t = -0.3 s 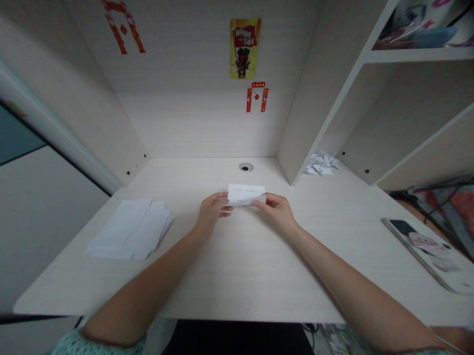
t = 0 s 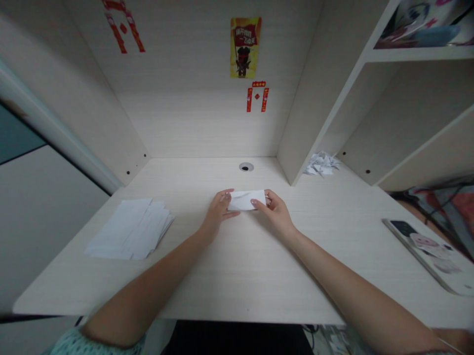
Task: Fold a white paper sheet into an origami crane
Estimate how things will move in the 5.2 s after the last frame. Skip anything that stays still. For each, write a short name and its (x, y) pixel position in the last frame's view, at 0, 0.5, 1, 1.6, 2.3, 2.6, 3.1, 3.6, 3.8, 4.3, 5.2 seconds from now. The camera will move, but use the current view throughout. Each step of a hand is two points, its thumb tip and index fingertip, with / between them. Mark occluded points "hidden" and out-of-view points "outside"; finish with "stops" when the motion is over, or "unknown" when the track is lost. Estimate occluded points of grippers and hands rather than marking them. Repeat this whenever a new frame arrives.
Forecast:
left hand: (229, 194)/(234, 193) (240, 203)/(237, 196) (239, 203)/(236, 196) (239, 203)/(236, 197) (238, 203)/(236, 194) (239, 203)/(232, 191) (244, 208)/(242, 207) (242, 206)/(242, 205) (243, 205)/(242, 206) (245, 205)/(242, 205) (244, 208)/(245, 214)
right hand: (254, 201)/(256, 199) (251, 204)/(255, 190) (251, 206)/(253, 192) (251, 206)/(251, 195) (250, 206)/(251, 196) (250, 206)/(251, 196) (253, 202)/(255, 192) (245, 208)/(249, 217) (246, 207)/(251, 216) (256, 198)/(259, 206) (250, 204)/(252, 216)

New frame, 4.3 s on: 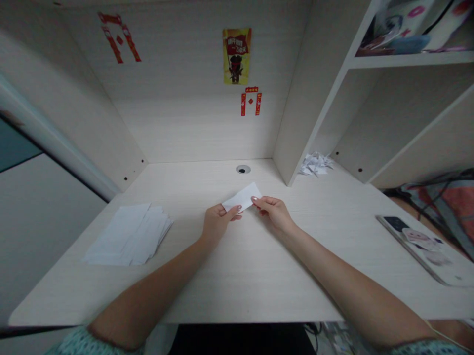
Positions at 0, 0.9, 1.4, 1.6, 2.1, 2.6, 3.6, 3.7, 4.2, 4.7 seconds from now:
folded white paper sheet: (241, 198) (244, 199) (237, 204) (239, 204) (241, 200) (245, 200) (243, 202) (244, 201) (247, 207) (243, 207)
left hand: (242, 207)/(240, 206) (242, 209)/(244, 216) (235, 204)/(241, 220) (231, 202)/(238, 218) (218, 195)/(232, 202) (223, 195)/(233, 198) (230, 200)/(233, 198) (231, 201)/(234, 200) (241, 206)/(243, 213) (237, 201)/(248, 205)
right hand: (253, 199)/(256, 208) (248, 206)/(251, 217) (241, 212)/(244, 222) (243, 210)/(248, 221) (246, 205)/(249, 213) (250, 204)/(252, 213) (248, 206)/(249, 204) (250, 203)/(252, 199) (253, 200)/(253, 200) (253, 200)/(252, 199)

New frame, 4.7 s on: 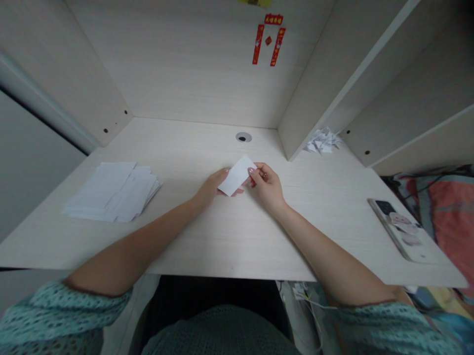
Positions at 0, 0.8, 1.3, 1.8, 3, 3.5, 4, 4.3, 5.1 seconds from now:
left hand: (233, 168)/(243, 174) (239, 181)/(236, 165) (227, 171)/(232, 167) (224, 172)/(231, 165) (233, 174)/(233, 170) (234, 174)/(238, 171) (231, 171)/(234, 170) (233, 174)/(222, 154) (229, 170)/(235, 169)
right hand: (250, 169)/(248, 169) (243, 175)/(239, 176) (254, 167)/(251, 177) (258, 164)/(252, 161) (253, 169)/(253, 164) (254, 169)/(248, 167) (253, 174)/(242, 169) (257, 170)/(244, 171) (255, 171)/(245, 174)

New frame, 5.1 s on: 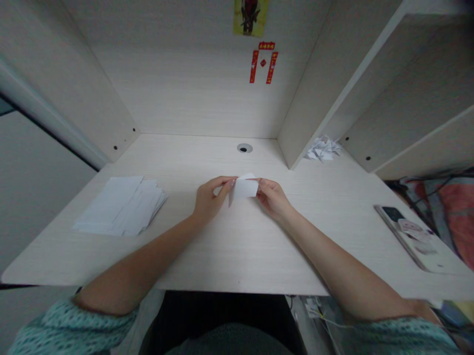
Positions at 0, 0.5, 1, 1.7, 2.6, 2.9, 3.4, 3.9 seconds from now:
left hand: (232, 182)/(238, 181) (243, 192)/(241, 176) (241, 189)/(228, 183) (238, 188)/(232, 172) (236, 183)/(237, 181) (233, 182)/(235, 184) (237, 185)/(236, 185) (244, 193)/(241, 195)
right hand: (258, 182)/(248, 185) (254, 184)/(245, 182) (254, 184)/(245, 182) (248, 190)/(243, 183) (244, 191)/(243, 184) (239, 200)/(245, 172) (248, 186)/(248, 175) (246, 187)/(246, 175)

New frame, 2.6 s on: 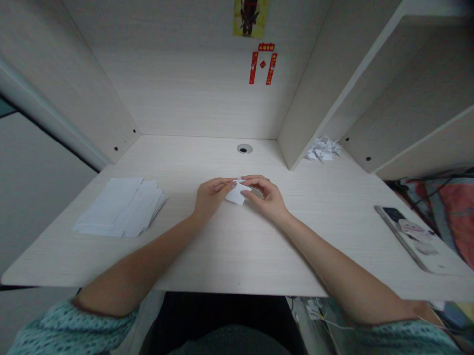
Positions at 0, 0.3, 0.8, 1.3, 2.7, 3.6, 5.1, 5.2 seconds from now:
left hand: (235, 184)/(237, 182) (233, 183)/(235, 185) (237, 186)/(236, 186) (244, 194)/(241, 196) (245, 196)/(245, 197) (247, 198)/(247, 200) (244, 195)/(239, 204) (245, 197)/(240, 206)
right hand: (244, 192)/(242, 185) (239, 201)/(244, 173) (248, 187)/(248, 176) (246, 188)/(246, 176) (245, 188)/(243, 189) (247, 189)/(249, 195) stops

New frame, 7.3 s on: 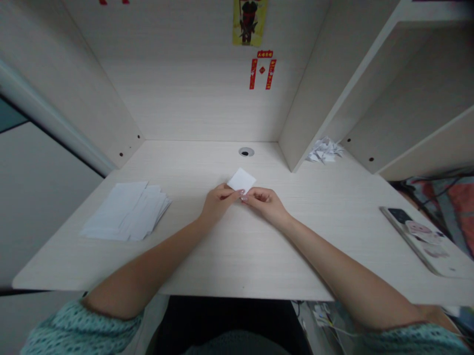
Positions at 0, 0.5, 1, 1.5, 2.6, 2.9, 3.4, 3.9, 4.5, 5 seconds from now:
folded white paper sheet: (241, 182) (243, 184) (246, 180) (239, 184) (236, 195) (240, 187) stops
left hand: (242, 192)/(242, 199) (239, 189)/(234, 202) (217, 173)/(223, 175) (238, 188)/(239, 195) (239, 189)/(240, 195) (245, 196)/(239, 181) (233, 186)/(230, 178) (235, 189)/(237, 185) stops
right hand: (243, 199)/(243, 201) (244, 199)/(247, 202) (246, 196)/(250, 201) (241, 201)/(242, 203) (245, 195)/(244, 190) (252, 188)/(252, 185) (246, 196)/(242, 184) (246, 196)/(242, 183) (248, 195)/(242, 184) (248, 193)/(242, 185)

